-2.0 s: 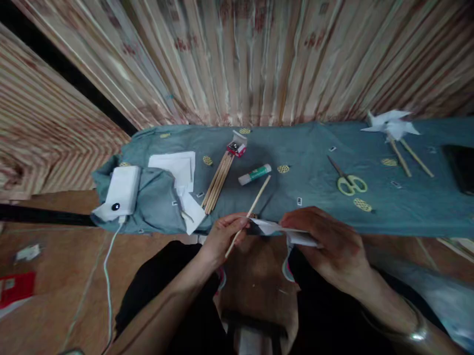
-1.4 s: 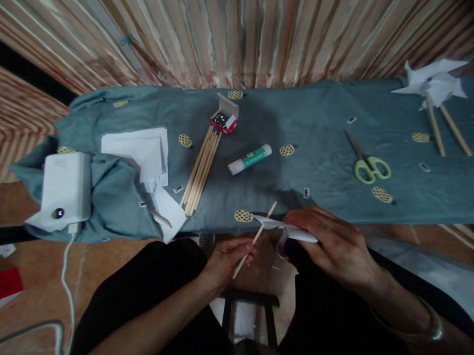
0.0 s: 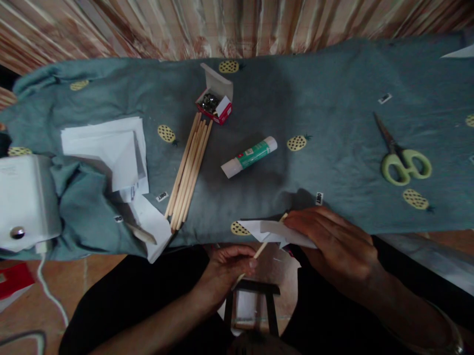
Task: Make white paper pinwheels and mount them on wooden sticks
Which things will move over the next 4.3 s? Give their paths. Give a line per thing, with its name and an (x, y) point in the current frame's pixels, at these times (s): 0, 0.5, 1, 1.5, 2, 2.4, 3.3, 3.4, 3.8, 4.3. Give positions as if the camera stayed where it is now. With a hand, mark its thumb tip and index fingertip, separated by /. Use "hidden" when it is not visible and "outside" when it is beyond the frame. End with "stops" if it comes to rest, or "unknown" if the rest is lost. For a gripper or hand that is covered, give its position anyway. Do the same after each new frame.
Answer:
white paper pinwheel: (277, 233) (271, 252) (284, 234) (282, 233) (282, 231) (282, 221) (275, 223) (277, 221) (280, 223) (281, 225)
wooden stick: (259, 251) (259, 254) (261, 251) (261, 250) (261, 251) (259, 256) (258, 279) (258, 278) (255, 277) (260, 279)
left hand: (261, 264)/(256, 259) (261, 266)/(255, 264) (264, 264)/(257, 262) (265, 264)/(258, 262) (265, 264)/(257, 263) (265, 267)/(256, 262) (273, 287)/(261, 269) (272, 287)/(259, 270) (269, 284)/(258, 270) (275, 289)/(263, 275)
right hand: (298, 234)/(284, 225) (293, 256)/(275, 246) (301, 238)/(285, 226) (299, 235)/(285, 225) (298, 228)/(285, 224) (289, 222)/(282, 219) (277, 224)/(280, 213) (277, 224)/(280, 212) (277, 229)/(282, 214) (281, 231)/(283, 213)

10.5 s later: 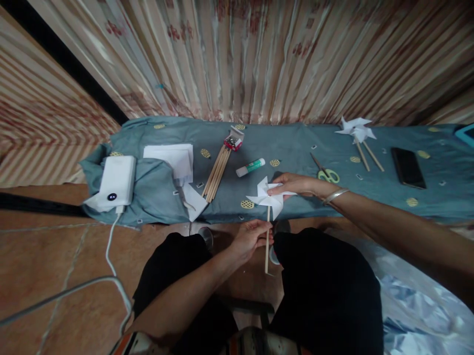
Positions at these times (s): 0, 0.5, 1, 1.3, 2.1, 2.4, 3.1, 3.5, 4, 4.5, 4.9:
white paper pinwheel: (268, 195) (273, 183) (285, 144) (284, 147) (293, 144) (285, 141) (286, 139) (289, 140) (287, 138) (292, 144) (288, 141)
wooden stick: (267, 234) (269, 223) (278, 187) (277, 188) (280, 183) (275, 181) (274, 177) (276, 176) (273, 176) (275, 180) (272, 177)
left hand: (276, 224)/(271, 227) (278, 216)/(270, 219) (289, 179)/(279, 185) (286, 178)/(278, 185) (287, 191)/(280, 194) (281, 193)/(274, 195) (279, 186)/(273, 190) (280, 187)/(274, 190) (278, 187)/(271, 189) stops
right hand: (268, 196)/(267, 195) (287, 164)/(278, 176) (306, 156)/(291, 168) (285, 167)/(278, 174) (282, 166)/(279, 167) (286, 159)/(280, 164) (294, 153)/(295, 158) (293, 155)/(297, 156) (291, 155)/(289, 163) (311, 151)/(312, 153) (302, 153)/(303, 158)

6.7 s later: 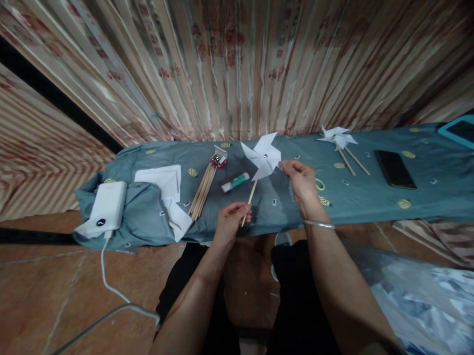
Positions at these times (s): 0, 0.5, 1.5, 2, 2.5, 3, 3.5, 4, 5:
white paper pinwheel: (264, 156) (260, 151) (256, 150) (256, 149) (267, 154) (264, 153) (259, 152) stops
right hand: (280, 162)/(281, 164) (272, 166)/(276, 168) (249, 170)/(254, 178) (283, 156)/(281, 163) (284, 154)/(284, 161) (278, 157)/(279, 165) (269, 162)/(271, 169) (260, 164)/(261, 174) (274, 160)/(274, 165)

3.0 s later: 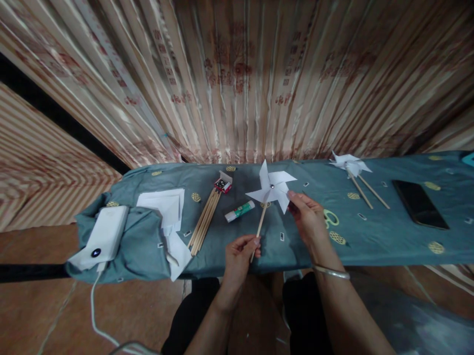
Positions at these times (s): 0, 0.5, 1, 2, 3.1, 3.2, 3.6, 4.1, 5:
white paper pinwheel: (272, 186) (266, 186) (263, 185) (264, 187) (258, 186) (258, 186) (258, 187) (256, 186) (339, 165)
wooden stick: (260, 226) (256, 225) (255, 223) (254, 225) (252, 224) (251, 224) (251, 225) (252, 225) (351, 184)
left hand: (262, 237)/(260, 238) (260, 236)/(258, 237) (258, 236)/(257, 236) (258, 237)/(256, 237) (256, 237)/(255, 237) (256, 237)/(256, 237) (256, 236)/(255, 237) (259, 235)/(259, 235) (275, 247)/(272, 241)
right hand: (288, 193)/(288, 200) (278, 198)/(279, 204) (268, 201)/(268, 210) (284, 195)/(283, 199) (266, 204)/(267, 210) (265, 205)/(265, 211) (255, 210)/(260, 221) (251, 220)/(254, 227) (340, 191)/(346, 196)

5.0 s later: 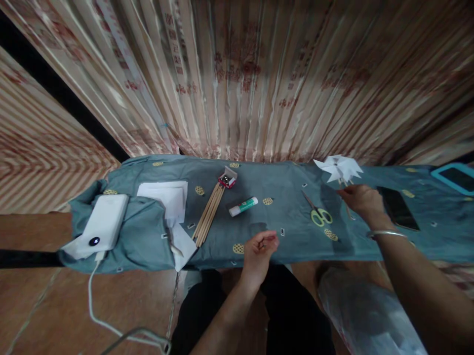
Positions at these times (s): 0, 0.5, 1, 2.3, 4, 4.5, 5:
white paper pinwheel: (337, 169) (332, 168) (332, 169) (315, 176) stops
wooden stick: (346, 186) (341, 188) (344, 194) (317, 197) stops
creased white paper square: (171, 198) (171, 198) (171, 198) (171, 198) hidden (247, 213) (257, 225)
left hand: (281, 239)/(276, 234) (284, 242)/(282, 236) (285, 242)/(282, 236) (268, 242)/(268, 246) (259, 243)/(262, 241) (256, 244)/(260, 240) (249, 243)/(247, 235)
right hand: (335, 192)/(340, 197) (334, 184)/(345, 191) (333, 185)/(346, 189) (191, 220)/(194, 222) unknown

